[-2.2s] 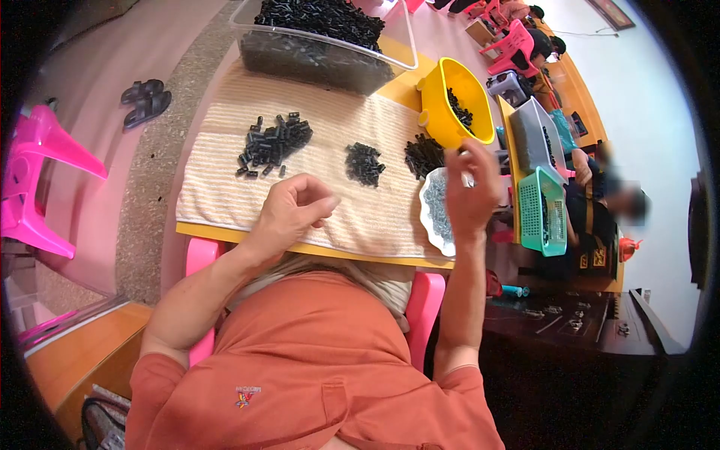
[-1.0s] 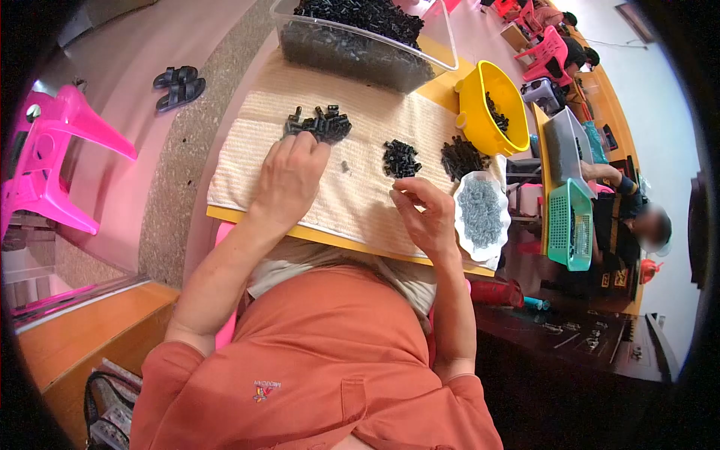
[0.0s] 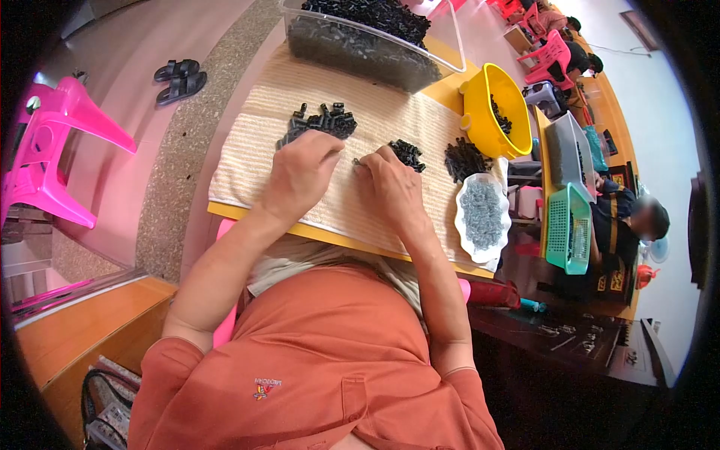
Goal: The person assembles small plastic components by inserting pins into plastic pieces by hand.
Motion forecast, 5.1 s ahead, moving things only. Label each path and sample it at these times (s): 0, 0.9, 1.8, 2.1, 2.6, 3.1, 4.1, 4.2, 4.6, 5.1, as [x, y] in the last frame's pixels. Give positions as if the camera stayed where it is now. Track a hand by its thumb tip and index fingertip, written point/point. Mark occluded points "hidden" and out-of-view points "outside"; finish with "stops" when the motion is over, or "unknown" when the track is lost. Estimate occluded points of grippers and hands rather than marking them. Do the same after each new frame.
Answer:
tiny metal spring: hidden hidden hidden hidden hidden hidden [421, 208] [416, 207] [393, 203] [397, 188]
left hand: [335, 154]/[338, 145] [344, 158]/[344, 149] [356, 176]/[357, 164] [360, 184]/[361, 174] [365, 190]/[365, 181] [371, 195]/[372, 186] [373, 197]/[371, 192] stops
right hand: [361, 172]/[368, 167] [366, 169]/[371, 162] [473, 212]/[477, 201] [470, 217]/[472, 210] [475, 216]/[477, 212] [482, 210]/[486, 208] [425, 200]/[426, 194] [420, 200]/[422, 193] [404, 195]/[405, 187] [402, 192]/[404, 185]

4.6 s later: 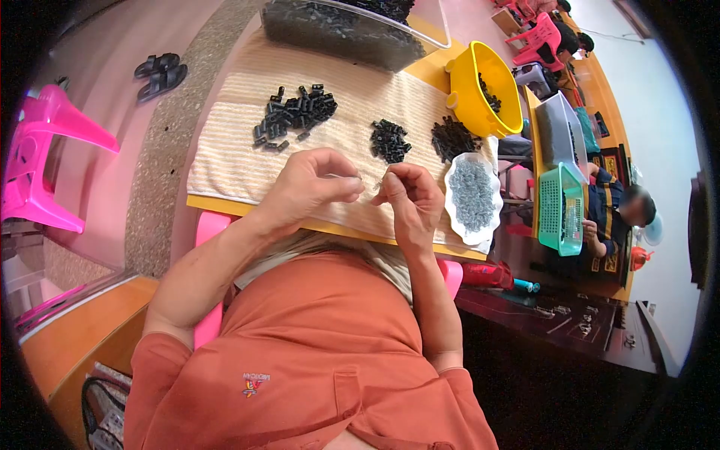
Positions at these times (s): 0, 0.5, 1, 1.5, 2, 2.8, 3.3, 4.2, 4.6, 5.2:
small black plastic housing: hidden [358, 176] [357, 177] [362, 183] [367, 183] stops
tiny metal spring: [377, 186] [381, 170] [400, 168] [385, 175] [375, 175] hidden hidden hidden hidden hidden
black plastic pin: hidden hidden hidden hidden hidden hidden hidden [409, 159] [414, 162] [403, 173]
right hand: [387, 177]/[389, 168] [387, 174]/[388, 167] [405, 176]/[406, 170] [385, 181]/[388, 177] [375, 180]/[380, 176] [365, 194]/[367, 181] [413, 167]/[416, 156] [413, 167]/[410, 152] [415, 169]/[415, 158] [401, 182]/[403, 170]

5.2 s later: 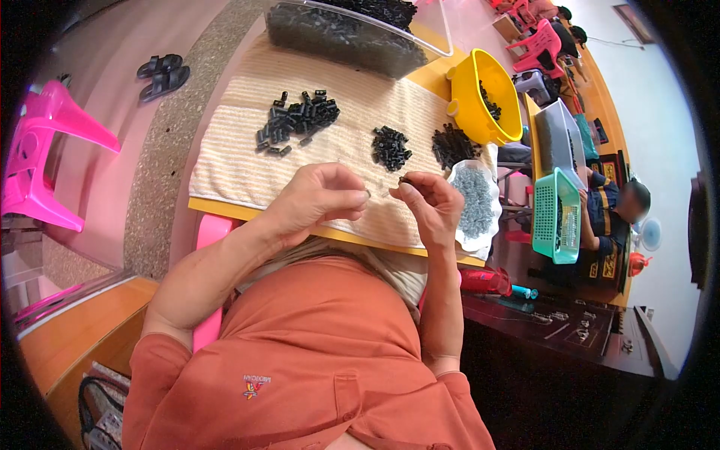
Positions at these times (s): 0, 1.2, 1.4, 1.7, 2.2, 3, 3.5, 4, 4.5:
small black plastic housing: [368, 193] [371, 208] [369, 210] [369, 199] hidden hidden hidden hidden hidden
black plastic pin: [404, 180] [380, 209] [376, 213] [375, 201] hidden hidden hidden hidden hidden
left hand: [363, 196]/[361, 191] [367, 210]/[364, 198] [368, 213]/[362, 200] [364, 202]/[353, 193] [360, 191]/[346, 186] [360, 200]/[346, 192] [359, 184]/[352, 178] [354, 186]/[349, 183] [300, 149]/[305, 145]
right hand: [401, 188]/[404, 176] [375, 217]/[374, 209] [374, 221]/[371, 213] [367, 213]/[373, 193] [355, 201]/[369, 179] [357, 209]/[367, 204] [452, 157]/[470, 148] [408, 129]/[415, 115] [366, 153]/[371, 145]

